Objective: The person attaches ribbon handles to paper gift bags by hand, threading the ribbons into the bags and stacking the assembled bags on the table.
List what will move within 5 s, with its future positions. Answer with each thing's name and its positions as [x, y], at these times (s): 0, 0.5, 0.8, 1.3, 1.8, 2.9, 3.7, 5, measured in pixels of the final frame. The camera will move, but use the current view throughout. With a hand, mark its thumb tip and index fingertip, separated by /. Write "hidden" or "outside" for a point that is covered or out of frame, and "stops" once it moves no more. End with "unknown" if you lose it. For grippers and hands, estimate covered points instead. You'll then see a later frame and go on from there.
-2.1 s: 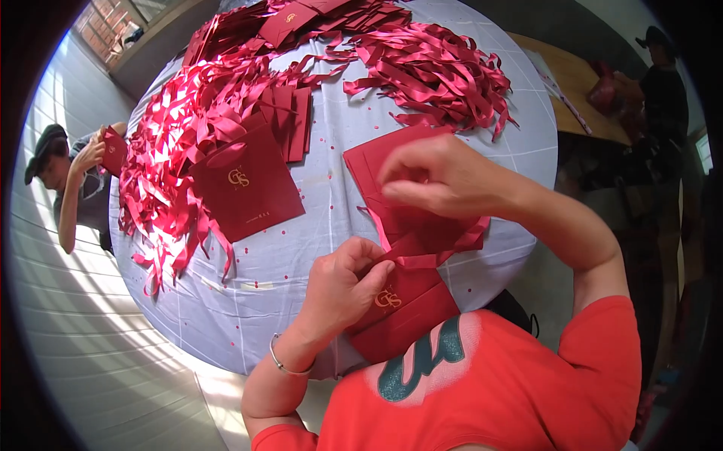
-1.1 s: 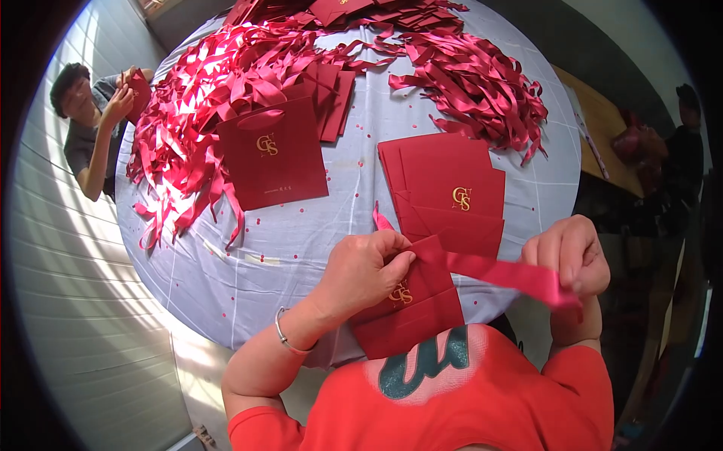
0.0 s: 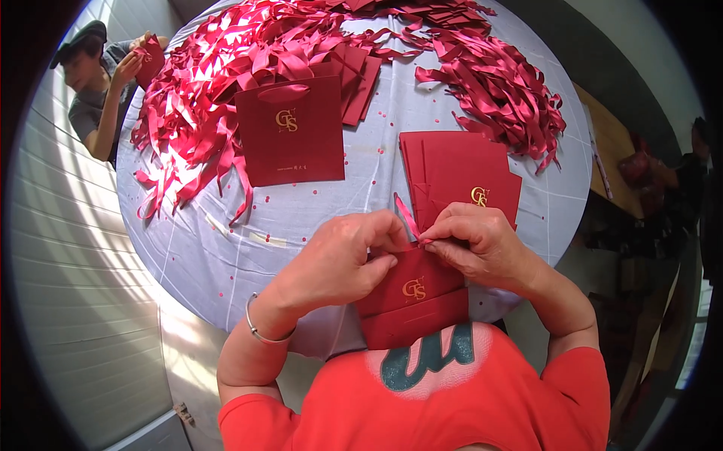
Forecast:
red paper gift bag with gold logo: [413, 295] [410, 293] [398, 294] hidden hidden hidden hidden hidden
pink-red satin ribbon handle: [427, 240] [420, 234] [393, 228] hidden hidden hidden hidden hidden
left hand: [384, 258]/[395, 244] [362, 262]/[375, 259] [369, 270]/[365, 262] [395, 231]/[395, 219] [384, 226]/[382, 219] [393, 237]/[382, 235] [392, 226]/[386, 221] [389, 220]/[388, 214]
right hand: [431, 246]/[427, 237] [430, 241]/[425, 229] [411, 244]/[404, 237] [427, 217]/[415, 201] [413, 219]/[408, 213] unknown

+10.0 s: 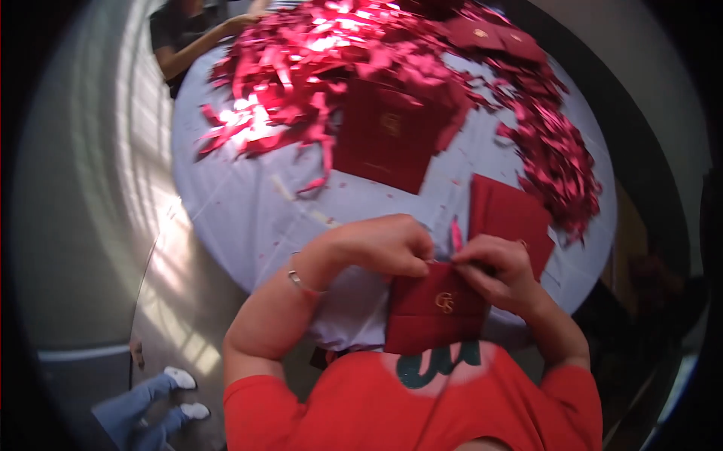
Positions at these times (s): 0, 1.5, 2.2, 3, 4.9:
red paper gift bag with gold logo: [436, 307] [423, 313] [443, 304] [429, 287] hidden
left hand: [425, 272]/[419, 272] [419, 268]/[426, 266] [438, 255]/[434, 258] [445, 253]/[440, 243] [442, 264]/[440, 254]
right hand: [462, 266]/[460, 260] [436, 285]/[442, 282] [442, 265]/[450, 258] [445, 262]/[445, 250] unknown

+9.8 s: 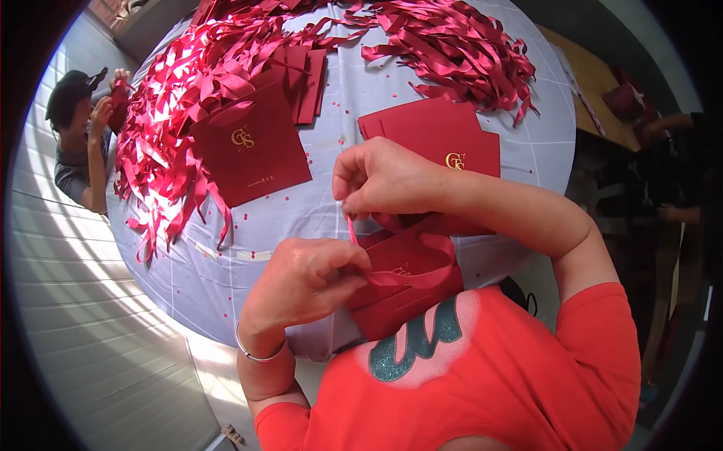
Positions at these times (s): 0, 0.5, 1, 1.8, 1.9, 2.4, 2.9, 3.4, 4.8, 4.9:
red paper gift bag with gold logo: [404, 282] [399, 279] [376, 287] [317, 295] [318, 292] stops
pink-red satin ribbon handle: [412, 278] [398, 259] [376, 248] [328, 260] [328, 258] [334, 258] [331, 262] stops
left hand: [357, 282]/[360, 267] [352, 273]/[355, 257] [316, 249]/[326, 234] [282, 236]/[293, 218] [276, 265]/[281, 252] [314, 285]/[321, 272] [316, 279]/[331, 260] [306, 297]/[318, 282] [296, 322]/[311, 299] [315, 325]/[323, 296]
right hand: [352, 216]/[347, 205] [371, 165]/[362, 155] [391, 183]/[382, 178] [377, 210]/[370, 205] [377, 211]/[372, 207] [374, 210]/[376, 200] [383, 207]/[381, 203] [385, 209]/[385, 206] [382, 207]/[380, 203] [383, 207]/[380, 202]

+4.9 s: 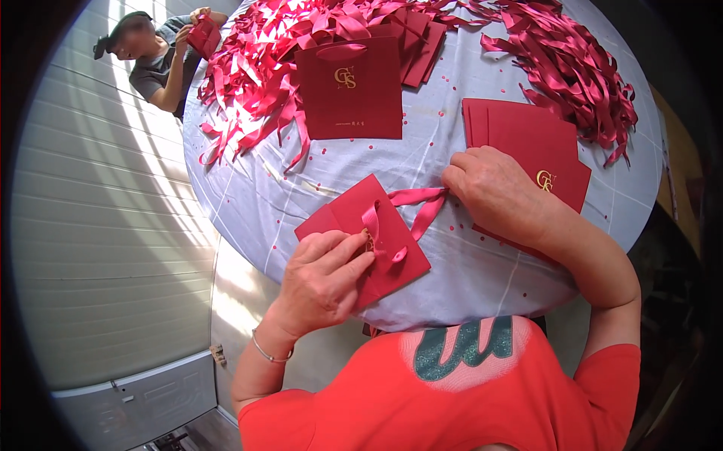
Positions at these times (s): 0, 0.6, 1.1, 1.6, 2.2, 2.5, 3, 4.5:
red paper gift bag with gold logo: [364, 244] [364, 244] [364, 241] [364, 243] [364, 242] [361, 243] [342, 318] [414, 257]
pink-red satin ribbon handle: [390, 225] [385, 223] [406, 217] [408, 212] [413, 208] [406, 217] [295, 338] [434, 166]
left hand: [350, 279]/[371, 253] [368, 268]/[381, 228] [374, 263]/[383, 213] [377, 266]/[368, 223] [416, 281]/[390, 237] [427, 280]/[386, 235] [330, 311]/[325, 278] [412, 224]/[413, 198]
right hand: [460, 191]/[458, 185] [459, 190]/[456, 184] [485, 161]/[484, 158] [482, 162]/[481, 158] [480, 157]/[480, 155] [470, 166]/[472, 164] [298, 301]/[314, 276] [519, 84]/[522, 83]

